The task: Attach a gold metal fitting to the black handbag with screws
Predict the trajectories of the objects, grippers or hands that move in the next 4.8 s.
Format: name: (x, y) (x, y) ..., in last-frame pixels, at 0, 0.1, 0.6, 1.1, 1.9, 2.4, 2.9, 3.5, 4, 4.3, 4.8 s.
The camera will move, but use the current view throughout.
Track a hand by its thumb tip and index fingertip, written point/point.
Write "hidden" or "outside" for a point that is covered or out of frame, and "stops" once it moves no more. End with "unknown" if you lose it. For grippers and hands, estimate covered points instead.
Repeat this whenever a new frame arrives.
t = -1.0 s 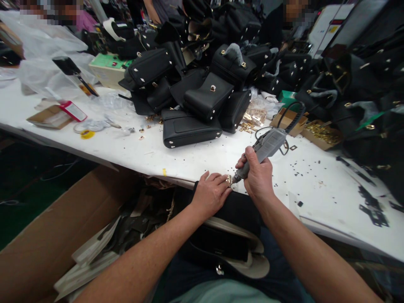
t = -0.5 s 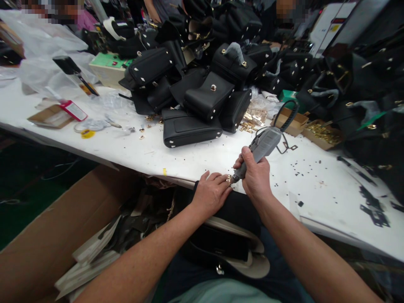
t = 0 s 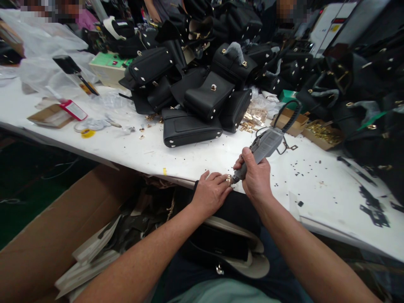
grey electric screwdriver: (261, 149) (261, 149) (262, 151) (266, 146) (251, 146) (236, 144) (256, 146) (256, 152) (259, 150) (258, 150) (263, 150)
right hand: (245, 148)/(244, 156) (245, 149)/(243, 156) (243, 152)/(241, 160) (246, 145)/(245, 148) (231, 147)/(232, 154) (221, 150)/(224, 155) (235, 148)/(234, 154) (234, 154)/(234, 159) (238, 150)/(238, 156) (237, 151)/(236, 157) (240, 150)/(240, 156)

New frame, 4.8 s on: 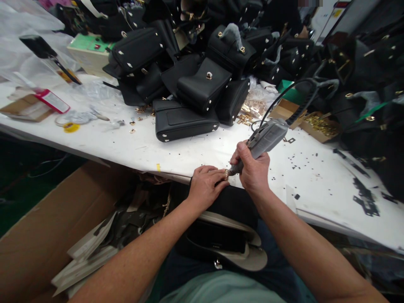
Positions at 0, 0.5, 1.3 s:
grey electric screwdriver: (262, 143) (255, 145) (238, 147)
right hand: (238, 144)/(238, 150) (232, 148)/(232, 153) (218, 154)/(225, 162)

